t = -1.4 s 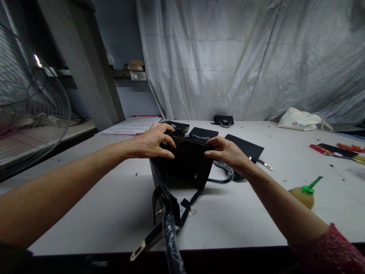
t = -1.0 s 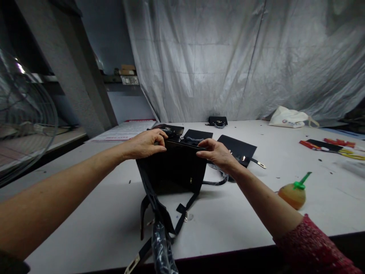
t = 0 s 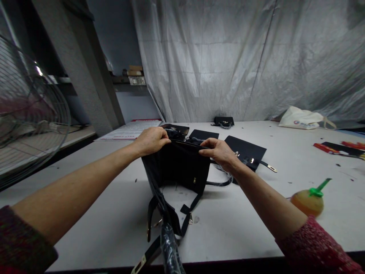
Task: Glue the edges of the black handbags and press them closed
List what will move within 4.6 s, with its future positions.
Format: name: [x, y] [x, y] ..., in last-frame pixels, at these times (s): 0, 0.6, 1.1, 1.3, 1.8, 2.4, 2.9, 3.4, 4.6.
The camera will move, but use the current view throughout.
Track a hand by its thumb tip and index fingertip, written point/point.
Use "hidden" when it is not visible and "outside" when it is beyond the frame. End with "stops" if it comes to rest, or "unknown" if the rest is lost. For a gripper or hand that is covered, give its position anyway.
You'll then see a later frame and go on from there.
black handbag with plastic-wrapped handles: [175, 174] [175, 174] [175, 173] [173, 173] [173, 173] [177, 182] [184, 182] [186, 182] [183, 186]
left hand: [170, 140]/[167, 143] [171, 140]/[167, 143] [168, 140]/[165, 144] [168, 140]/[165, 144] [166, 141]/[163, 144] [166, 159]/[167, 143] [175, 152]/[173, 149] [176, 147]/[172, 148] [172, 152]/[170, 150]
right hand: [199, 152]/[200, 148] [195, 150]/[197, 150] [190, 146]/[190, 145] [187, 145]/[186, 146] [178, 144]/[178, 145] [187, 150]/[188, 152] [192, 150]/[193, 152] stops

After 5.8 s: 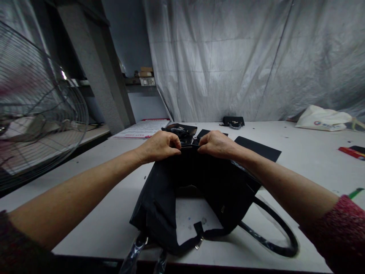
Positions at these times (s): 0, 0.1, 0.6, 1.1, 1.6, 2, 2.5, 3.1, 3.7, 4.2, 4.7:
left hand: [180, 152]/[179, 150] [182, 153]/[180, 150] [182, 149]/[180, 149] [181, 148]/[179, 148] [178, 156]/[177, 150] [179, 150]/[176, 152] [184, 148]/[178, 151] [189, 148]/[185, 150] [189, 149]/[191, 150] [189, 151]/[190, 151] [191, 151]/[187, 151]
right hand: [201, 150]/[201, 153] [201, 150]/[201, 153] [201, 150]/[201, 153] [191, 150]/[193, 151] [191, 150]/[194, 153] [188, 149]/[192, 153] [188, 141]/[195, 148] [194, 147]/[195, 150] [202, 150]/[199, 153] [195, 148]/[195, 152] [194, 152]/[196, 150]

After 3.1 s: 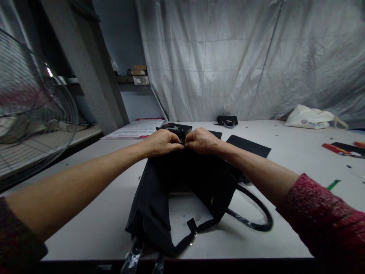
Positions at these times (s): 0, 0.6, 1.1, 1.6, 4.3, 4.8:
black handbag with plastic-wrapped handles: [184, 186] [183, 184] [183, 186] [181, 181] [232, 91] [209, 108]
left hand: [183, 146]/[179, 149] [183, 148]/[185, 148] [182, 149]/[184, 149] [184, 149]/[181, 149] [194, 193]/[198, 186] unknown
right hand: [188, 145]/[188, 148] [196, 148]/[193, 151] [189, 147]/[189, 151] [187, 150]/[190, 148] [227, 107]/[232, 112] [211, 112]/[216, 108]

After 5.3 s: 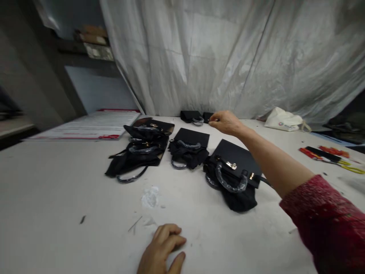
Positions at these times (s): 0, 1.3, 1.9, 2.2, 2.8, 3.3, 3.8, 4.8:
black handbag with plastic-wrapped handles: [135, 156] [95, 230] outside outside [145, 251] [149, 254] [147, 253] [132, 246]
right hand: [209, 123]/[208, 123] [154, 254]/[152, 243] outside outside/[155, 268] [230, 227]/[222, 207] [218, 251]/[210, 232] [231, 259]/[225, 238] [158, 214]/[149, 190]

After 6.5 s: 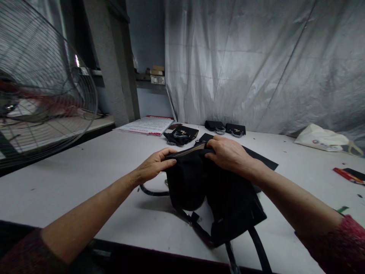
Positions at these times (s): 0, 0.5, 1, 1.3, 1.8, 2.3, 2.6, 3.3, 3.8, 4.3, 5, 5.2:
black handbag with plastic-wrapped handles: [212, 190] [214, 189] [214, 192] [215, 194] [215, 193] [215, 192] [215, 192] [219, 192] stops
left hand: [178, 161]/[180, 155] [179, 159]/[180, 154] [181, 160]/[182, 155] [181, 161]/[183, 156] [182, 161]/[181, 159] [185, 158]/[184, 159] stops
right hand: [207, 154]/[209, 149] [216, 145]/[216, 147] [192, 155]/[190, 153] [187, 156]/[186, 155] [189, 153]/[188, 156] [191, 153]/[191, 156] [191, 152]/[190, 155] [211, 148]/[214, 148] [215, 148]/[217, 149] [215, 146]/[217, 148] stops

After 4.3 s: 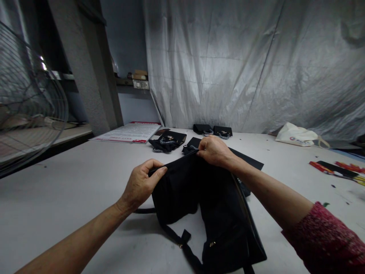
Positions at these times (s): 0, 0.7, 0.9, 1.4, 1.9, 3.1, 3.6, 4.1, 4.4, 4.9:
black handbag with plastic-wrapped handles: [205, 204] [206, 203] [206, 204] [196, 204] [198, 205] [185, 204] [191, 210] stops
left hand: [167, 168]/[164, 170] [166, 168]/[164, 170] [165, 168]/[164, 170] [162, 164]/[163, 159] [174, 165]/[172, 165] [170, 160]/[165, 162] [176, 160]/[173, 159] [176, 158]/[174, 160] [175, 160]/[174, 161] [181, 156]/[180, 158]
right hand: [199, 152]/[201, 154] [200, 152]/[200, 153] [200, 152]/[201, 151] [196, 158]/[192, 156] [196, 157]/[193, 156] [194, 148]/[194, 152] [182, 158]/[185, 159] [185, 160]/[187, 161] [188, 156]/[188, 158] [185, 156]/[186, 158]

